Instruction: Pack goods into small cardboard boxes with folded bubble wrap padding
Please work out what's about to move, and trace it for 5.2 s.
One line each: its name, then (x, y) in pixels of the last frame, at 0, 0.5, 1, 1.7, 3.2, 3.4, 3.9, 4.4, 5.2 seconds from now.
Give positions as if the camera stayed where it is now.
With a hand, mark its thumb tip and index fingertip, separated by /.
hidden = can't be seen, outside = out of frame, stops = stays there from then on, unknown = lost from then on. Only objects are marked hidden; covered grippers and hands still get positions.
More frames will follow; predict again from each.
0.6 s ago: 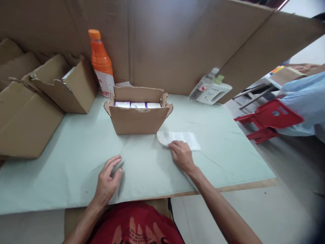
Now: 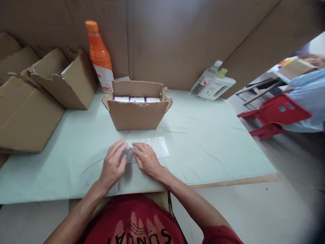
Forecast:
clear bubble wrap strip: (146, 149) (147, 149) (142, 151) (135, 150) (137, 152) (135, 151) (139, 160) (135, 160) (140, 169)
left hand: (123, 155)/(128, 144) (125, 153)/(131, 146) (122, 147)/(126, 147) (121, 154)/(126, 150) (122, 156)/(127, 152) (112, 154)/(111, 149) (117, 159)/(112, 146) (113, 165)/(117, 161) (115, 168)/(121, 168)
right hand: (134, 155)/(128, 151) (165, 145)/(161, 140) (162, 143)/(158, 142) (146, 154)/(141, 144) (153, 154)/(150, 148) (166, 149)/(164, 146) (161, 154)/(163, 145) (154, 154)/(154, 147) (165, 162)/(155, 161)

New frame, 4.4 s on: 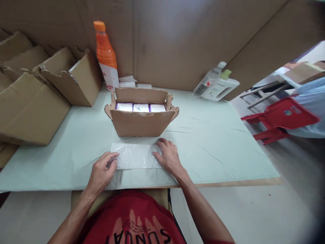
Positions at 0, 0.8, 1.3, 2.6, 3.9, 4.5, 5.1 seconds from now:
open cardboard box of purple-edged tissue packs: (141, 115) (141, 115) (141, 115) (141, 115) (53, 115) (46, 108) (46, 108)
clear bubble wrap strip: (136, 156) (141, 165) (145, 105) (42, 105) stops
left hand: (116, 160)/(119, 156) (117, 162)/(123, 162) (122, 103)/(121, 110) (117, 90)/(120, 91) (73, 145)/(46, 140) (81, 147)/(66, 141) (102, 123)/(107, 121)
right hand: (155, 151)/(156, 145) (165, 158)/(156, 157) (170, 98)/(166, 102) unknown

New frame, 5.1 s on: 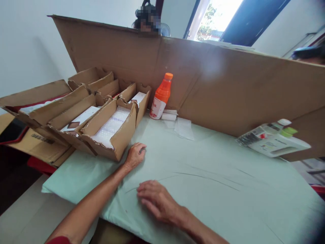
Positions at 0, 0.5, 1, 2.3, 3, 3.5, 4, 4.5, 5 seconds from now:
clear bubble wrap strip: (112, 126) (112, 126) (109, 118) hidden hidden (156, 110) stops
right hand: (142, 202)/(135, 200) (117, 114)/(117, 113) (117, 108)/(117, 110) (128, 102)/(127, 103) (124, 89)/(121, 88) (116, 101)/(115, 99) (149, 81)/(150, 81) (119, 89)/(117, 92) (105, 107)/(102, 109)

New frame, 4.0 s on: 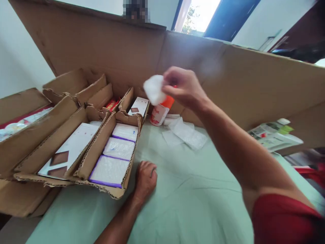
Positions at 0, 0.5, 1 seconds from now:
small folded bubble wrap pad: (95, 123) (95, 123) (89, 121)
right hand: (158, 87)/(157, 86) (119, 100)/(116, 103) (97, 120)/(94, 123)

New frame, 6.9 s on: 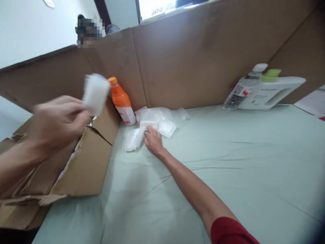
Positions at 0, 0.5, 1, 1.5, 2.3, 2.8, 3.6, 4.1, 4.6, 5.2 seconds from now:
open cardboard box of purple-edged tissue packs: (84, 163) (84, 163) (84, 163) (84, 163) (73, 181) (103, 196) (163, 146) (164, 147) (162, 143) (158, 137)
foldable bubble wrap sheet: hidden (140, 133) (151, 103) (162, 113) (162, 113) (162, 113) (162, 113) (164, 105) (210, 159) (210, 159)
right hand: (146, 139)/(144, 135) (174, 146)/(170, 139) (176, 150)/(171, 147) (175, 149)/(171, 146) (176, 147)/(171, 144) (144, 213)/(142, 177) (195, 151)/(189, 147) (169, 109)/(168, 109) (214, 154)/(210, 145) (194, 150)/(192, 137)

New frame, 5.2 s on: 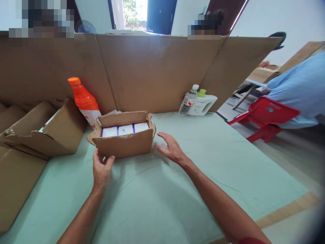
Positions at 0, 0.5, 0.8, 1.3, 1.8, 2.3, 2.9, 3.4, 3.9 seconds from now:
open cardboard box of purple-edged tissue packs: (123, 138) (123, 139) (123, 139) (123, 139) (123, 139) (123, 139) (123, 139) (129, 148) (127, 141)
foldable bubble wrap sheet: (166, 153) (166, 153) (149, 174) (138, 210) (138, 182) (133, 199) (137, 203) (137, 203) (140, 196)
left hand: (114, 154)/(103, 146) (111, 201)/(107, 189) (121, 213)/(116, 195) (125, 215)/(129, 195) (132, 213)/(141, 195) (93, 224)/(107, 221) (107, 159)/(97, 146) (112, 165)/(107, 156) (120, 222)/(129, 213)
right hand: (156, 147)/(155, 136) (161, 190)/(158, 173) (155, 178)/(149, 176) (139, 202)/(141, 180) (143, 186)/(142, 189) (159, 187)/(159, 190) (149, 152)/(151, 141) (147, 157)/(150, 150) (138, 210)/(132, 197)

